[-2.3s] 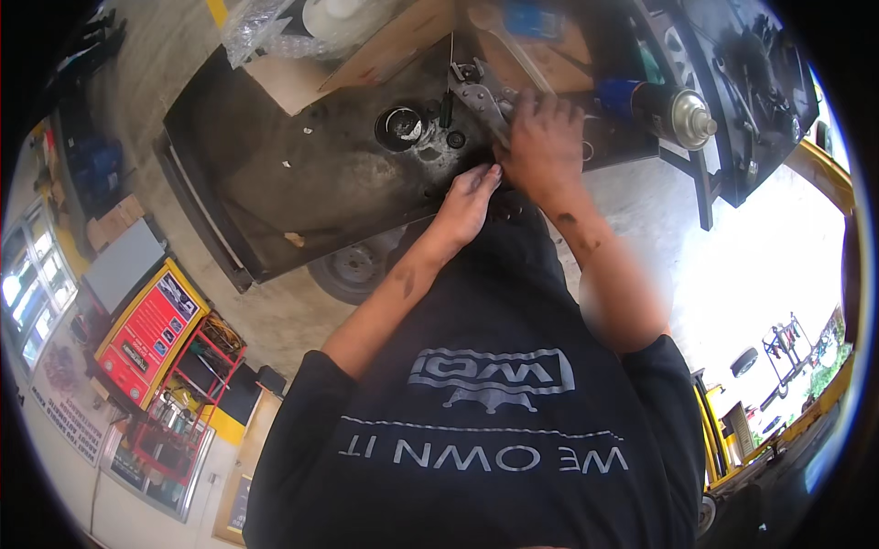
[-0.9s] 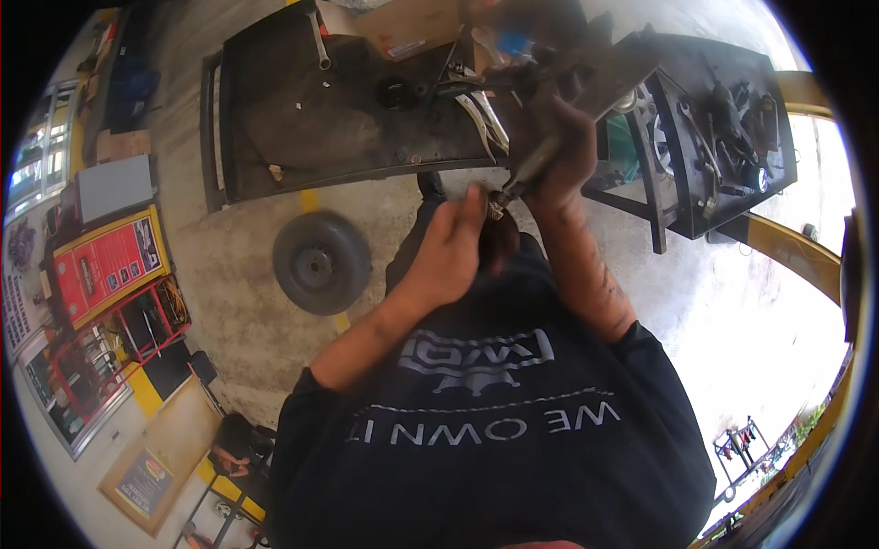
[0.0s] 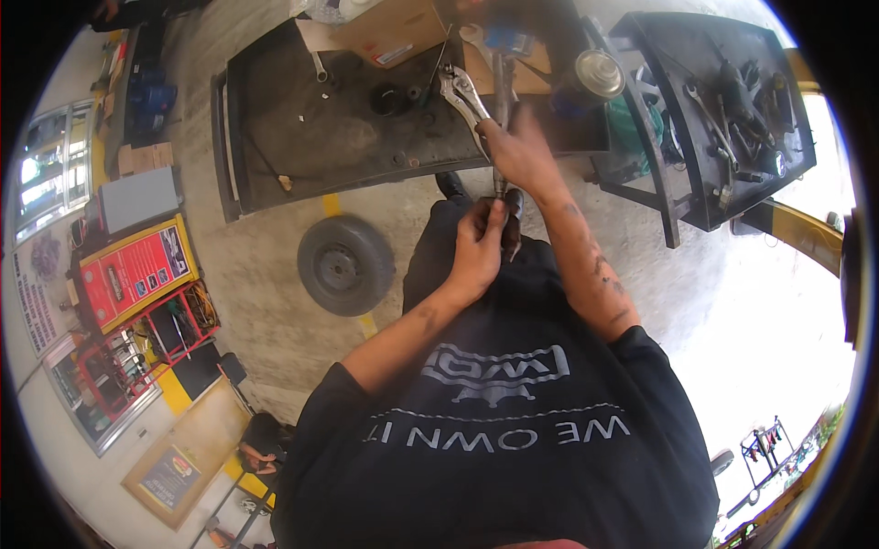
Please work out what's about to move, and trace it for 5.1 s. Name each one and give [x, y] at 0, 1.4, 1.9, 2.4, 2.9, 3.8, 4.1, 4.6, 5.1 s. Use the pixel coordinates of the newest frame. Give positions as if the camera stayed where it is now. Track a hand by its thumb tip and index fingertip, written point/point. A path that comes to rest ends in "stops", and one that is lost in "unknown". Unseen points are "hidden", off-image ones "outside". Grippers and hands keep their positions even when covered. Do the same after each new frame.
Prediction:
dark grey locking pliers: [503, 144] [460, 119] stops
left hand: [494, 197]/[515, 218] [479, 188]/[498, 195] [472, 186]/[482, 195] [478, 183]/[482, 191] [475, 185]/[483, 192] [473, 186]/[484, 188] [475, 181]/[483, 185] stops
right hand: [484, 127]/[506, 119] [459, 135]/[489, 98] stops

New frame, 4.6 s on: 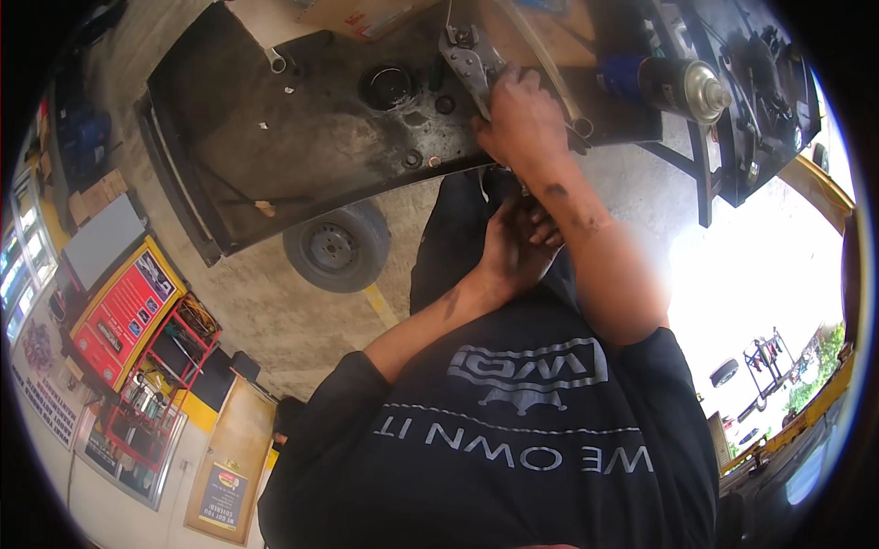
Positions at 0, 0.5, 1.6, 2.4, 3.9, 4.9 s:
dark grey locking pliers: [485, 96] [486, 95] [488, 88] [494, 81] [506, 109] [529, 71]
left hand: [522, 185]/[536, 197] [526, 184]/[539, 198] [523, 186]/[545, 204] [491, 67]/[479, 94] [559, 176]/[572, 181] [517, 79]/[512, 92]
right hand: [482, 119]/[517, 77] [482, 118]/[518, 77] [486, 114]/[519, 77] [518, 98]/[532, 75] [503, 90]/[508, 93] [540, 103]/[525, 76]

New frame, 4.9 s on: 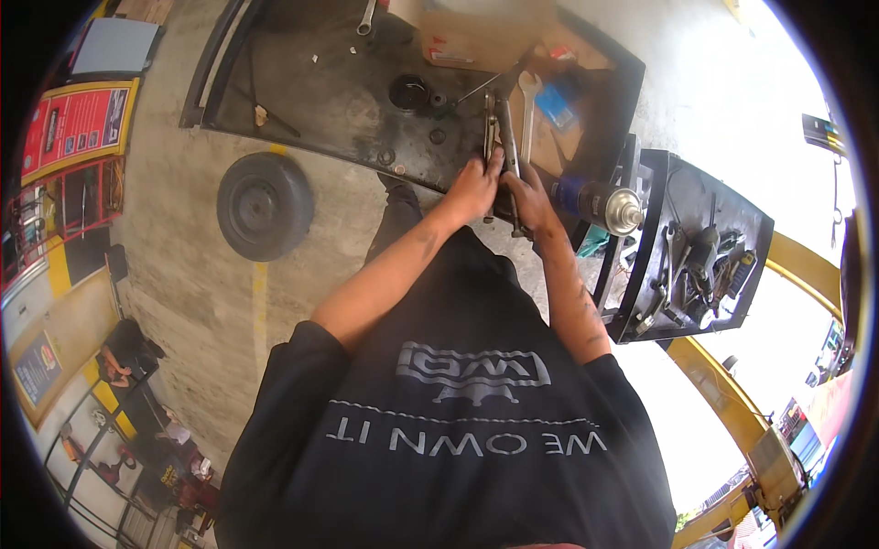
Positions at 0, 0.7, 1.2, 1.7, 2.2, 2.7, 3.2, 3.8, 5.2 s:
dark grey locking pliers: [510, 154] [510, 145] [508, 159] [507, 140] [498, 106] [549, 65] [463, 143] [473, 162] [495, 167]
shiny silver locking pliers: [490, 148] [467, 141] [426, 146] [352, 126] [242, 119] [258, 147] [396, 80] [427, 108] [431, 147]
small threaded metal part: [496, 102] [500, 72] [506, 104] [472, 101] [388, 105] [336, 106] [445, 38] [476, 71] [482, 99]
left hand: [498, 152]/[487, 163] [476, 148]/[459, 165] [392, 192]/[409, 180] [306, 158]/[339, 175] [211, 112]/[233, 174] [240, 167]/[239, 201] [375, 123]/[383, 101] [411, 148]/[418, 118] [418, 148]/[443, 169]
right hand: [501, 177]/[504, 157] [483, 191]/[508, 150] [474, 180]/[516, 133] [491, 148]/[515, 109] [536, 99]/[537, 62] [618, 80]/[586, 13] [412, 183]/[414, 176] [428, 202]/[438, 191] [480, 188]/[520, 174]

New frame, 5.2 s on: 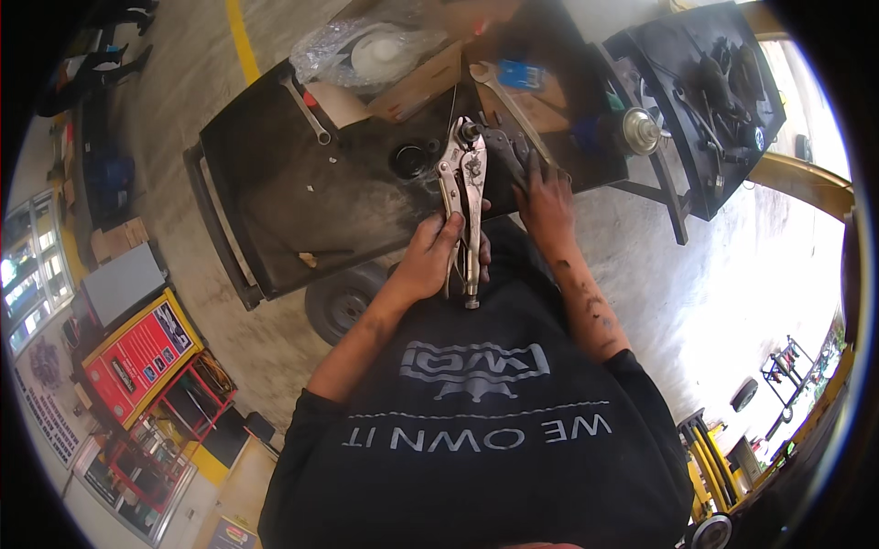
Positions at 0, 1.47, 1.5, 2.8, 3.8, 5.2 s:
dark grey locking pliers: [516, 162] [510, 147] [510, 147] [539, 154] [490, 180] [477, 180]
shiny silver locking pliers: [464, 199] [462, 188] [463, 187] [483, 178] hidden hidden
small threaded metal part: [468, 132] [451, 136] [452, 135] [477, 131] stops
left hand: [457, 210]/[485, 206] [465, 191]/[465, 205] [467, 191]/[463, 207] [485, 184]/[473, 201] [475, 218]/[468, 196] [434, 228]/[421, 213]
right hand: [519, 186]/[539, 152] [522, 172]/[537, 144] [521, 172]/[537, 143] [550, 166]/[543, 167] [497, 192]/[491, 190] [486, 180]/[466, 186]

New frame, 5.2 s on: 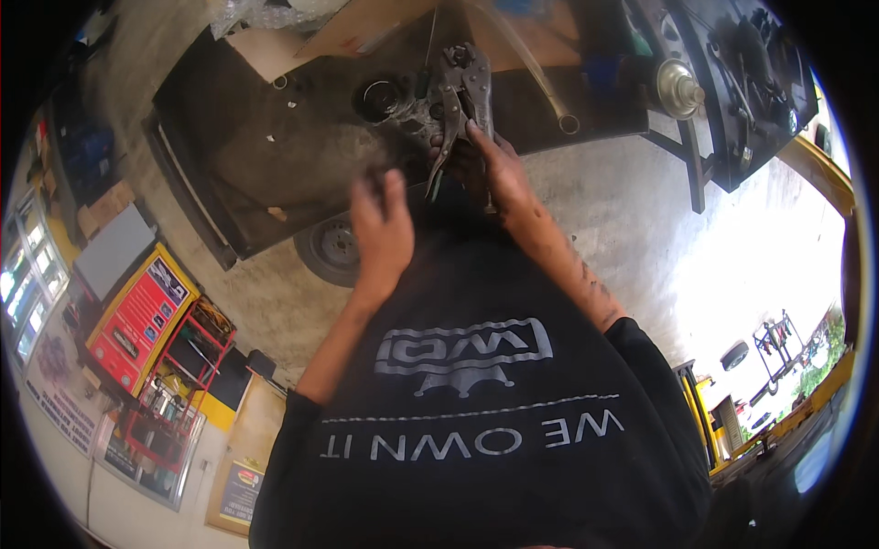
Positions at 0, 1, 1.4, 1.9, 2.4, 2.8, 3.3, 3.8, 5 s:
dark grey locking pliers: [461, 121] [462, 123] [462, 120] [464, 119] [469, 116] [481, 112] [470, 124] [484, 139] [553, 211]
shiny silver locking pliers: hidden hidden hidden hidden hidden [455, 127] [430, 124] [378, 175] [299, 321]
small threaded metal part: [460, 56] [460, 56] [460, 56] [460, 56] [460, 56] [462, 54] [427, 63] [388, 107] [351, 364]
left hand: [409, 181]/[394, 161] [499, 204]/[493, 214] [499, 206]/[491, 212] [444, 203]/[453, 216] [433, 193]/[447, 204] [450, 120]/[470, 135] [438, 138]/[454, 127] [359, 195]/[398, 203] [305, 309]/[288, 328]
right hand: [473, 122]/[448, 127] [477, 123]/[450, 127] [473, 120]/[448, 128] [475, 115]/[445, 131] [488, 109]/[450, 131] [498, 103]/[473, 120] [496, 135]/[479, 133] [508, 159]/[494, 145] [602, 230]/[590, 188]

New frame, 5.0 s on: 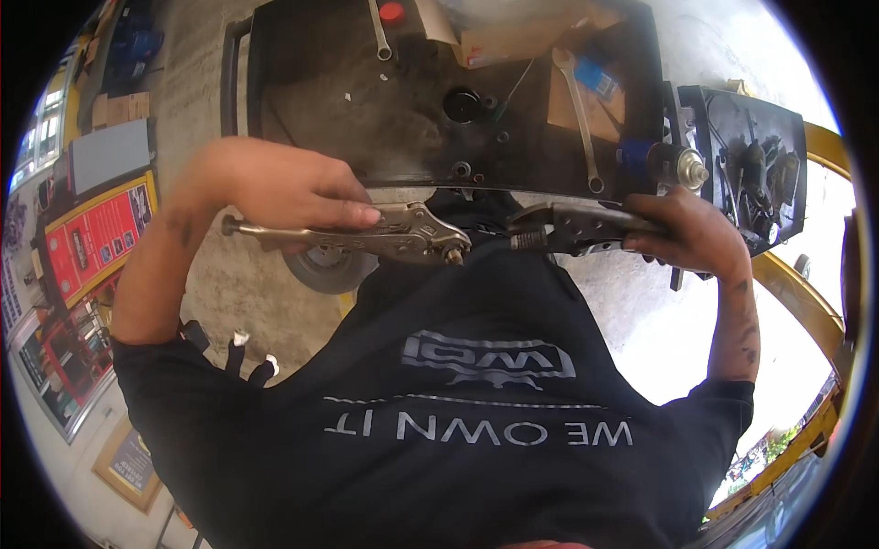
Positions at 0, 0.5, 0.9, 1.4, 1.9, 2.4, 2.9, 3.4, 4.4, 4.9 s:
dark grey locking pliers: [593, 225] [545, 170] [513, 162] [501, 161] [500, 163] [513, 161] [595, 170] [576, 147] stops
shiny silver locking pliers: [360, 235] [465, 128] [466, 119] [462, 129] [459, 132] [458, 141] [488, 155] [520, 156] [516, 150] [514, 157]
small threaded metal part: [455, 255] [500, 69] [505, 79] [504, 87] [497, 84] [498, 93] [516, 107] [553, 123] hidden hidden
left hand: [381, 220]/[336, 242] [439, 149]/[467, 167] [457, 179]/[487, 146] [460, 182]/[477, 155] [476, 177]/[472, 144] [460, 175]/[457, 162] [486, 154]/[485, 172] [519, 154]/[498, 155] [528, 191]/[514, 199] [516, 156]/[508, 156]
right hand: [628, 244]/[623, 216] [550, 209]/[542, 184] [520, 198]/[512, 174] [510, 195]/[505, 182] [496, 198]/[492, 174] [512, 191]/[512, 165] [591, 190]/[579, 175] [583, 150]/[560, 140] [588, 129]/[575, 115] [586, 140]/[572, 127]

